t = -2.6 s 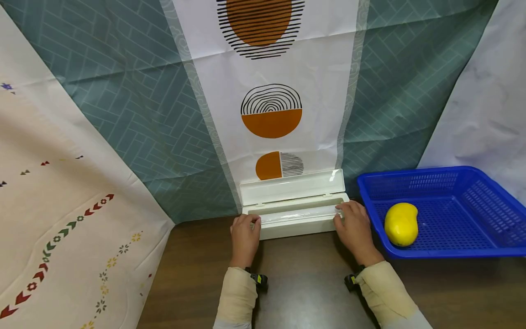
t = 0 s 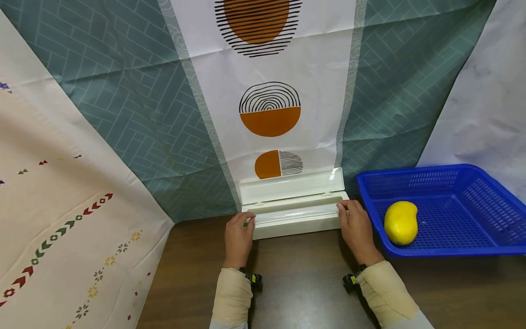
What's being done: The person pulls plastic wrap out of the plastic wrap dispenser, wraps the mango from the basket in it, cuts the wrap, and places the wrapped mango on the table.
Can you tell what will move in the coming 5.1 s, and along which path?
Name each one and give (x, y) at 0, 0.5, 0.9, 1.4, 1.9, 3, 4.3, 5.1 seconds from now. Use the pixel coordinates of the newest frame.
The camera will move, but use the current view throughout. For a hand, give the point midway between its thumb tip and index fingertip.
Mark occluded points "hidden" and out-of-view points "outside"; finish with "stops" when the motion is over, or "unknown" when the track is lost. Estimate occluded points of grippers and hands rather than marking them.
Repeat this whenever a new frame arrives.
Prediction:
left hand: (252, 218) (251, 216) (251, 214) (249, 213) (247, 212) (245, 210) (242, 210) (240, 209)
right hand: (338, 206) (338, 205) (339, 204) (342, 202) (344, 201) (346, 198) (350, 196) (352, 194)

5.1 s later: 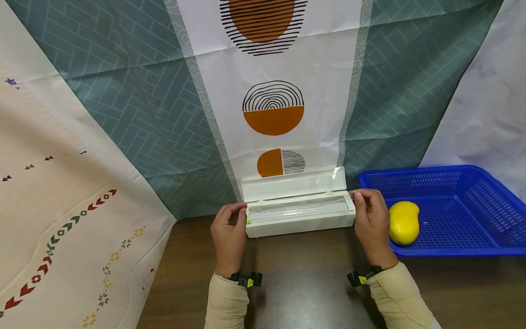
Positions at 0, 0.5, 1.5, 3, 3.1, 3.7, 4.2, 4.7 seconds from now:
clear plastic wrap sheet: (299, 206) (298, 205) (299, 205) (299, 208) (299, 208) (300, 211) (301, 218) (305, 231)
left hand: (243, 207) (241, 206) (240, 207) (234, 210) (234, 211) (233, 219) (233, 231) (234, 247)
right hand: (354, 194) (355, 194) (360, 192) (366, 191) (367, 191) (369, 195) (371, 207) (375, 226)

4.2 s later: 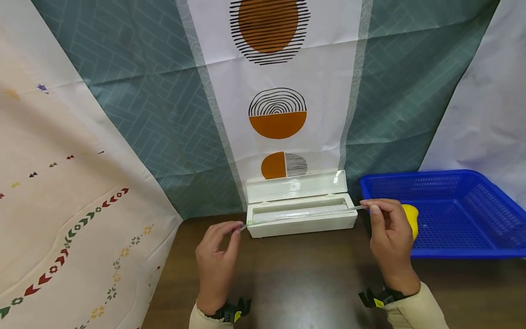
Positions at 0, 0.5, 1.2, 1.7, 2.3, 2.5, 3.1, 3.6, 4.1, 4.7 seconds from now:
clear plastic wrap sheet: (302, 216) (306, 228) (309, 246) (310, 261) (311, 267) stops
left hand: (239, 227) (239, 242) (243, 272) (249, 296) (255, 307) (254, 308) (253, 316) stops
right hand: (369, 206) (373, 224) (377, 252) (371, 279) (367, 297) (367, 301) (368, 304) (365, 309) (361, 309) (359, 308)

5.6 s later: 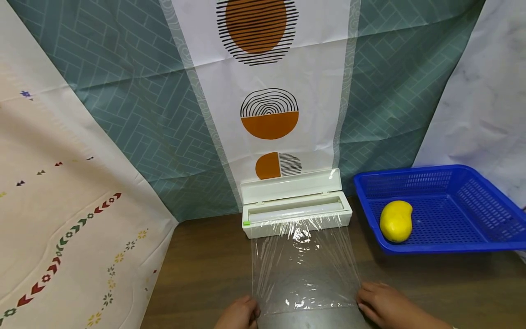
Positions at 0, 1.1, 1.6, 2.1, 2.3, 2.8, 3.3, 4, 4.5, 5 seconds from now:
left hand: (251, 321) (250, 325) (258, 314) (261, 299) (262, 293) (268, 275) (274, 257) (272, 252) stops
right hand: (358, 310) (363, 316) (361, 301) (361, 271) (366, 259) (378, 240) (387, 228) (388, 222) (389, 217) (391, 214)

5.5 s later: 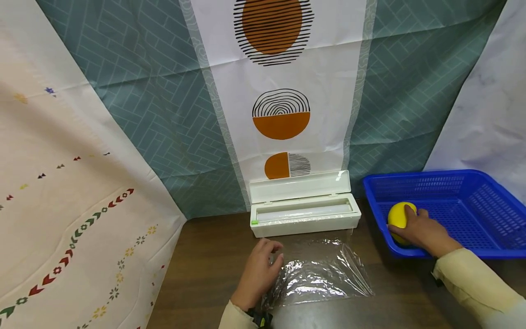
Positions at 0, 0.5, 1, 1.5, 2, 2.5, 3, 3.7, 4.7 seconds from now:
yellow mango: (403, 222) (401, 220) (401, 218) (399, 215) (396, 213) (386, 210) (370, 216) (350, 232) (320, 260)
left hand: (280, 253) (280, 253) (280, 253) (281, 253) (281, 253) (282, 253) (281, 253) (283, 253) (299, 253)
right hand: (398, 217) (399, 218) (401, 215) (397, 212) (395, 212) (384, 210) (366, 216) (348, 234) (320, 264)

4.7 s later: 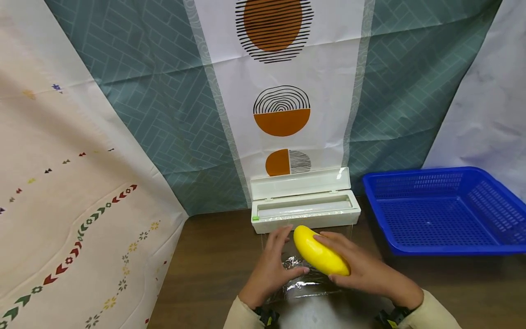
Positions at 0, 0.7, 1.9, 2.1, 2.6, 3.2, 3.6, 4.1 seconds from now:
yellow mango: (320, 253) (311, 253) (308, 243) (308, 243) (308, 244) (309, 246) stops
left hand: (299, 247) (295, 247) (288, 245) (287, 244) (289, 247) (290, 249) (292, 253) (293, 256)
right hand: (320, 258) (312, 256) (321, 243) (321, 243) (322, 243) stops

